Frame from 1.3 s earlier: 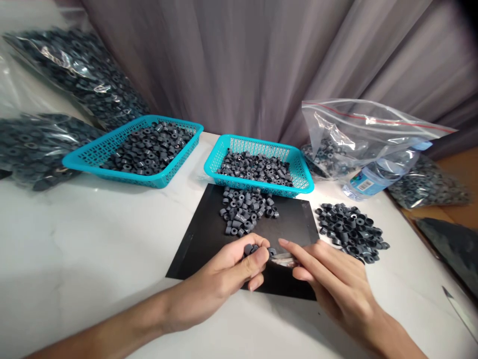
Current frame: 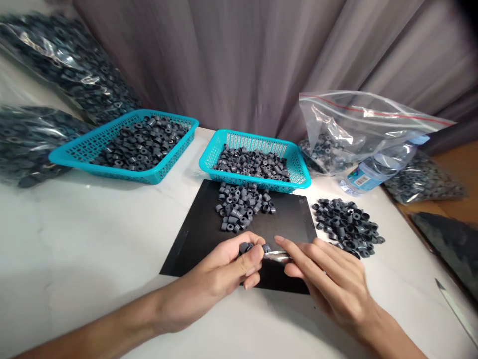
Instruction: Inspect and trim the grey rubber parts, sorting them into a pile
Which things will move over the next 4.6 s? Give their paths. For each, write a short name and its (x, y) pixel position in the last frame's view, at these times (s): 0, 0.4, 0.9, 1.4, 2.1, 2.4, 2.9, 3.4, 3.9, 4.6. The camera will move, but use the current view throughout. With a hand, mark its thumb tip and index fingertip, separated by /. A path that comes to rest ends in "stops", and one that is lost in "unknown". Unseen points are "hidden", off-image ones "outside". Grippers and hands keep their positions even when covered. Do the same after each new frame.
small metal snips: (279, 256) (283, 255) (282, 255) (281, 256) (280, 256) (282, 254) (286, 251) (295, 252) stops
left hand: (261, 246)/(269, 255) (260, 242)/(265, 255) (261, 245)/(266, 254) (263, 246)/(267, 254) (262, 246)/(266, 256) (263, 246)/(268, 256) (263, 243)/(267, 252) (267, 244)/(266, 260) (270, 249)/(267, 264) (263, 240)/(259, 267)
right hand: (292, 265)/(282, 241) (296, 263)/(283, 236) (296, 265)/(284, 237) (294, 264)/(282, 238) (294, 263)/(282, 238) (296, 263)/(284, 241) (300, 262)/(285, 237) (273, 259)/(272, 258) (280, 255)/(276, 261) (280, 257)/(278, 261)

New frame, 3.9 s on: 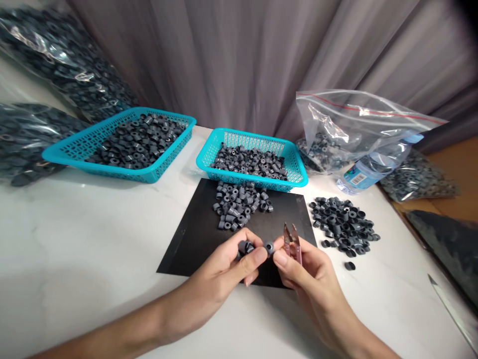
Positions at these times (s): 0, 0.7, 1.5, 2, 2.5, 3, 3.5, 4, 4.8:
small metal snips: (293, 245) (293, 249) (287, 239) (278, 245) stops
handful of grey rubber parts: (247, 247) (243, 244) (241, 240) stops
left hand: (267, 246)/(263, 262) (259, 238)/(256, 264) (258, 234)/(256, 255) (256, 236)/(256, 252) (257, 238)/(257, 253) (258, 239)/(258, 254) (257, 239)/(257, 255) stops
right hand: (276, 253)/(273, 258) (276, 255)/(275, 258) (287, 251)/(272, 232) (287, 254)/(279, 228) (286, 256)/(277, 230) (287, 256)/(280, 233) (286, 254)/(278, 229) (286, 256)/(277, 231) (290, 256)/(279, 232)

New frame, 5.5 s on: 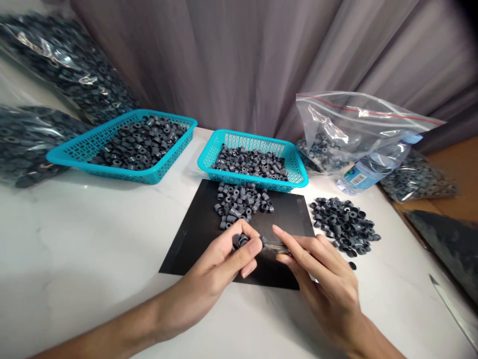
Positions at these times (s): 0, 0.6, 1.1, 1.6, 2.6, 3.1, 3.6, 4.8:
small metal snips: (279, 248) (278, 248) (293, 240) (294, 240) (284, 216) (284, 214) stops
handful of grey rubber parts: (241, 240) (243, 243) (243, 241) (249, 248) (239, 224) (281, 149) hidden hidden
left hand: (257, 240)/(256, 254) (259, 242)/(257, 258) (260, 239)/(255, 256) (265, 245)/(260, 263) (261, 225)/(254, 238) (295, 153)/(290, 156) (333, 98)/(322, 115) (350, 123)/(333, 121)
right hand: (288, 256)/(280, 229) (289, 256)/(280, 231) (300, 250)/(293, 225) (275, 240)/(272, 230) (282, 234)/(278, 215) stops

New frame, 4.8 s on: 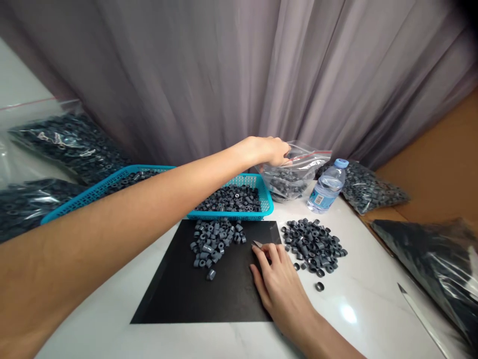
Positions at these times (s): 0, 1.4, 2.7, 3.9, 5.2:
small metal snips: (259, 245) hidden hidden (252, 260) hidden
small bunch of grey rubber parts: hidden (212, 264) (213, 276) (198, 285) (208, 280)
clear zip bag with red seal: (293, 172) (281, 180) stops
left hand: (293, 165)/(285, 162) (208, 255)/(220, 256) (216, 274)/(231, 255) (211, 256)/(218, 270) (208, 258)/(229, 265)
right hand: (255, 265)/(251, 249) (224, 270)/(216, 264) (227, 260)/(229, 265) (235, 262)/(233, 261) (231, 286)/(222, 280)

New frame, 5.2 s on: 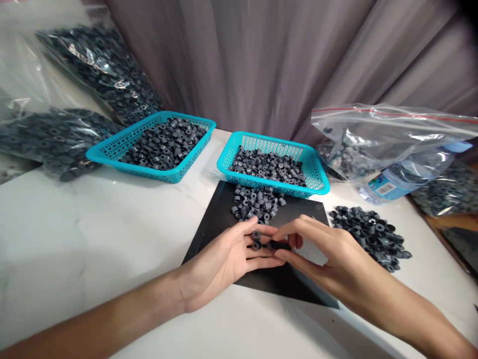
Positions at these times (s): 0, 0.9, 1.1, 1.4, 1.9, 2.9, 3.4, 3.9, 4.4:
small metal snips: hidden (294, 238) (300, 238) (309, 239) (326, 241) (314, 222) hidden hidden hidden
small bunch of grey rubber parts: (257, 241) (259, 237) (258, 236) (261, 248) (257, 241) (257, 246) (256, 243) (236, 223) (249, 233)
left hand: (257, 218)/(282, 231) (273, 239)/(281, 234) (276, 236)/(282, 238) (273, 233)/(280, 240) (282, 250)/(282, 245) (264, 230)/(277, 243) (259, 228)/(273, 240) (251, 206)/(242, 221) (262, 211)/(270, 230)
right hand: (284, 253)/(275, 245) (285, 248)/(272, 244) (284, 250)/(279, 241) (287, 248)/(279, 249) (291, 244)/(282, 243) (278, 260)/(268, 248) (296, 213)/(290, 209) (285, 211)/(276, 201) (284, 224)/(271, 221)

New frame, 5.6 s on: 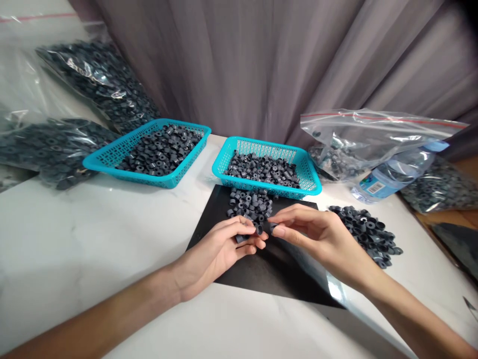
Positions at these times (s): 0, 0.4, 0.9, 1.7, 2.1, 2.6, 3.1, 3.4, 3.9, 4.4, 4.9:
small bunch of grey rubber parts: (246, 233) (245, 234) (247, 235) hidden hidden (233, 236) (236, 239) (239, 240) (240, 240) (240, 241) (238, 237)
left hand: (256, 228)/(256, 230) (251, 229)/(261, 228) (251, 219)/(263, 227) (257, 235)/(242, 237) (257, 246)/(252, 246) (263, 226)/(259, 245) (264, 234)/(265, 249) (267, 236)/(265, 254) (266, 238)/(264, 256) (267, 241)/(267, 257) (265, 234)/(266, 252)
right hand: (276, 232)/(268, 225) (275, 232)/(265, 228) (275, 220)/(263, 224) (285, 211)/(277, 209) (285, 212)/(278, 209) (275, 243)/(265, 234) (272, 234)/(267, 238) (274, 233)/(272, 243) (280, 229)/(284, 238) (274, 240)/(266, 239) (272, 236)/(269, 237)

